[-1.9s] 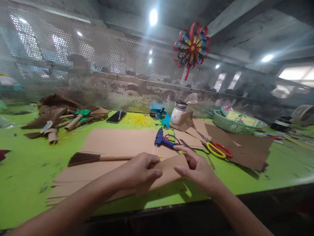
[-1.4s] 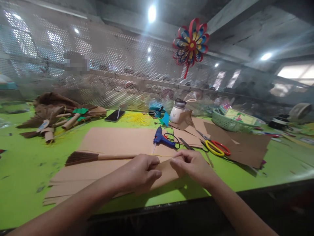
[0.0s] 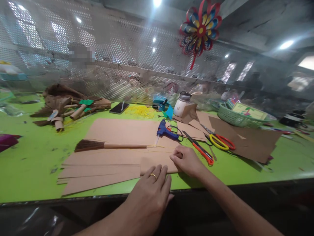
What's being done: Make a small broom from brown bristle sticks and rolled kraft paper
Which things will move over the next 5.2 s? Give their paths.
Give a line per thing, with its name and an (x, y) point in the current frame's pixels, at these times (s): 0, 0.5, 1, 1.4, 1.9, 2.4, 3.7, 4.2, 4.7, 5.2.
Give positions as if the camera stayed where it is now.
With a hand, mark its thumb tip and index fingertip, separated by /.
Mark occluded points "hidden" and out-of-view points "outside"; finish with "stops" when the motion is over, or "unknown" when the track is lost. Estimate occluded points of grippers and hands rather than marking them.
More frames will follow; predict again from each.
small kraft paper piece: (158, 163) (159, 164) (158, 165) (158, 164) (159, 165) (163, 168) stops
left hand: (171, 192)/(171, 178) (172, 201)/(171, 178) (170, 198)/(171, 179) (173, 203)/(171, 179) (171, 200)/(173, 178) (170, 204)/(168, 176) (157, 198)/(153, 183) (163, 194)/(159, 182) (161, 195)/(158, 181) (154, 195)/(152, 180)
right hand: (173, 156)/(175, 161) (173, 156)/(174, 161) (173, 156)/(176, 161) (173, 156)/(175, 161) (176, 181)/(164, 176) (174, 184)/(163, 177) (173, 195)/(167, 175) (173, 193)/(169, 176) (183, 188)/(177, 173) (189, 187)/(183, 173)

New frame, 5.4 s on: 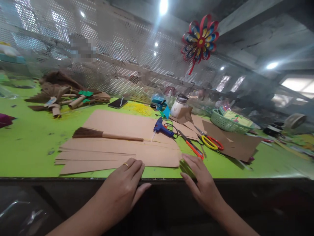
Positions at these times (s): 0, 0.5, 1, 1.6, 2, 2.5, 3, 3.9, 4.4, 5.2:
small kraft paper piece: (158, 159) (156, 159) (157, 159) (155, 156) (156, 156) (156, 155) (158, 156) (160, 157) (171, 166) (171, 171)
orange and black utility knife: (192, 146) (192, 146) (192, 146) (192, 146) (192, 146) (190, 145) (203, 169) (203, 175) (204, 194) (208, 202)
left hand: (146, 180)/(147, 169) (142, 179)/(141, 172) (142, 179)/(141, 172) (164, 189)/(165, 169) (161, 181)/(163, 167) (162, 179)/(162, 172) (161, 177)/(160, 173) (162, 175)/(162, 172) (173, 168)/(167, 173) (177, 169)/(178, 171)
right hand: (184, 174)/(180, 159) (177, 180)/(173, 165) (177, 184)/(174, 166) (176, 183)/(173, 165) (176, 185)/(173, 166) (191, 147)/(190, 143) (215, 177)/(205, 169) (217, 185)/(204, 172) (215, 207)/(203, 188) (215, 215)/(203, 194)

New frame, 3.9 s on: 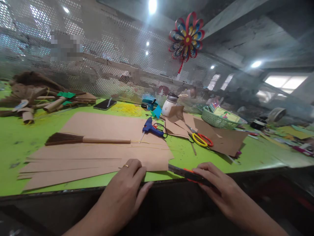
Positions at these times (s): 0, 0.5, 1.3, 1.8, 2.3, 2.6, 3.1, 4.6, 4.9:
small kraft paper piece: (146, 161) (158, 170) (159, 174) (159, 174) (159, 175) (159, 175) (163, 171) (158, 174) (157, 174)
orange and black utility knife: (190, 176) (192, 196) (196, 204) (192, 201) (187, 199) (189, 202) (193, 194) (182, 196) (183, 202)
left hand: (148, 181)/(148, 177) (159, 171)/(154, 178) (164, 173)/(166, 174) (164, 172)/(167, 174) (163, 172)/(166, 173) (163, 172)/(167, 173) (165, 167)/(160, 171) (157, 174)/(159, 181) (155, 174)/(157, 182)
right hand: (204, 185)/(191, 173) (203, 208)/(191, 190) (203, 217)/(191, 196) (196, 211)/(185, 192) (189, 209)/(180, 190) (194, 215)/(184, 197) (197, 205)/(188, 186) (186, 208)/(176, 190) (189, 216)/(178, 194)

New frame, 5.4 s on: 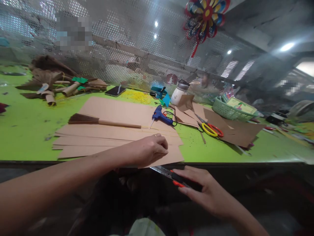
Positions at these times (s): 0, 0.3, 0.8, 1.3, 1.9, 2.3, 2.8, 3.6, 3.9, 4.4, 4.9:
small kraft paper piece: (166, 157) (167, 157) (163, 157) (171, 154) (169, 154) (170, 155) (170, 155) (170, 155) (170, 154) (164, 154) (173, 159)
orange and black utility knife: (178, 179) (174, 179) (177, 178) (186, 176) (183, 173) (186, 179) (184, 179) (208, 149) (204, 124) (198, 125) (198, 125)
left hand: (167, 154)/(165, 162) (167, 155)/(167, 161) (148, 161)/(152, 165) (157, 158)/(155, 165) (151, 156)/(157, 163) (141, 165)/(157, 165) (136, 174)/(155, 164) (137, 173)/(157, 162) (141, 173)/(155, 162) (139, 166)/(148, 166) (144, 159)/(153, 154)
right hand: (181, 190)/(172, 173) (176, 188)/(167, 173) (180, 188)/(171, 174) (190, 184)/(180, 171) (187, 183)/(177, 169) (190, 189)/(181, 173) (186, 189)/(177, 174) (204, 150)/(201, 141) (203, 124)/(204, 122) (177, 153)/(176, 145) (183, 157)/(186, 159)

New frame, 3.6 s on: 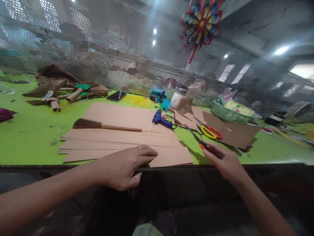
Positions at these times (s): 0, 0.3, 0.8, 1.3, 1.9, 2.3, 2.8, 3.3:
small kraft paper piece: hidden hidden hidden hidden (174, 158) (196, 145) (199, 129) (187, 119)
orange and black utility knife: (207, 151) (203, 126) (196, 127) stops
left hand: (139, 175)/(158, 164) (143, 175)/(157, 164) (141, 168)/(150, 168) (146, 161)/(154, 156) (149, 164)/(158, 156) (149, 163)/(158, 157) (150, 165)/(157, 159) (148, 171)/(157, 159)
right hand: (203, 151)/(201, 143) (202, 127)/(203, 125) (177, 156)/(176, 148) (183, 159)/(187, 161) (190, 173)/(181, 163) (207, 148)/(202, 148) (208, 130)/(201, 131) (190, 137)/(191, 142)

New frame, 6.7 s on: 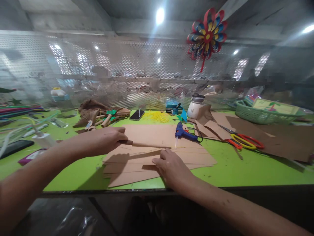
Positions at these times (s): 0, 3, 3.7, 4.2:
small kraft paper piece: (153, 161) (159, 168) stops
brown bristle bundle with rolled paper handle: (137, 144) (139, 156) (140, 158) (140, 159)
left hand: (123, 141)/(127, 145) (128, 156)/(131, 158) (128, 159)/(130, 161) unknown
right hand: (157, 165)/(157, 168) (162, 146)/(161, 144) (163, 146)/(158, 141) (165, 144)/(161, 138)

